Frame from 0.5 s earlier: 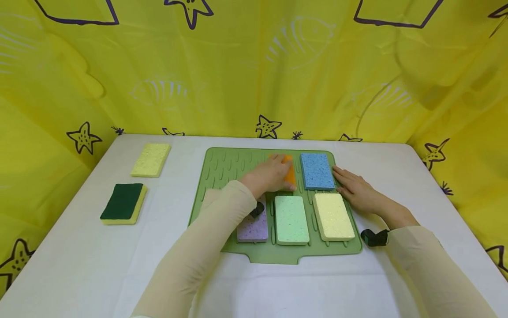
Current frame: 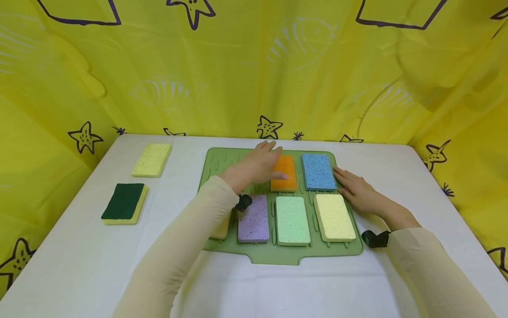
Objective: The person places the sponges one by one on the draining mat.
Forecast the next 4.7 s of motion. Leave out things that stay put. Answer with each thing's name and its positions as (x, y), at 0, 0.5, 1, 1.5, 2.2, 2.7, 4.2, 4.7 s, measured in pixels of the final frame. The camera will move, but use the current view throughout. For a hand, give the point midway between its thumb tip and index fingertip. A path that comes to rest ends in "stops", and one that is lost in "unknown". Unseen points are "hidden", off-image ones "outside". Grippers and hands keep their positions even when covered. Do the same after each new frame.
left hand: (289, 162) (264, 155) (236, 153) (210, 162) (179, 180) (162, 189) (144, 192) (146, 190)

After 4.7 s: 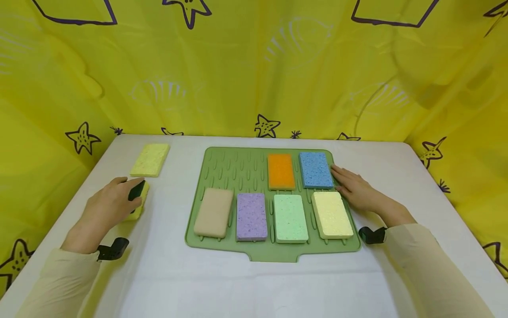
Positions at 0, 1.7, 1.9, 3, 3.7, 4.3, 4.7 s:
dark green and yellow scouring sponge: (128, 199) (177, 171) (181, 169) (210, 168) (227, 168) (239, 169) (248, 168)
left hand: (144, 190) (194, 163) (199, 162) (226, 162) (242, 161) (255, 165) (261, 166)

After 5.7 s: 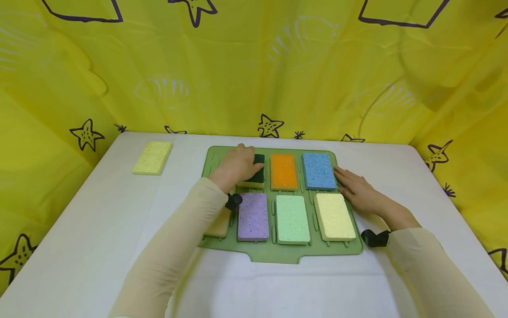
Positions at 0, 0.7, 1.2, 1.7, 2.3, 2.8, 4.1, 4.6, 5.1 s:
left hand: (261, 160) (239, 157) (219, 158) (196, 156) (180, 156) (173, 153) (169, 154) (168, 152) (175, 149)

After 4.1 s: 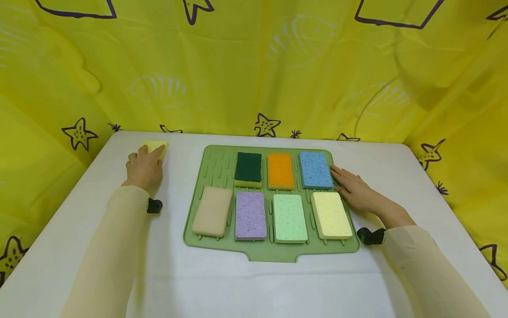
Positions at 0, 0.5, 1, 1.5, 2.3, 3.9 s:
pale yellow sponge: (149, 156) (149, 154) (156, 152) (165, 152) (187, 154) (219, 168)
left hand: (165, 153) (164, 151) (171, 148) (178, 149) (198, 152) (228, 163)

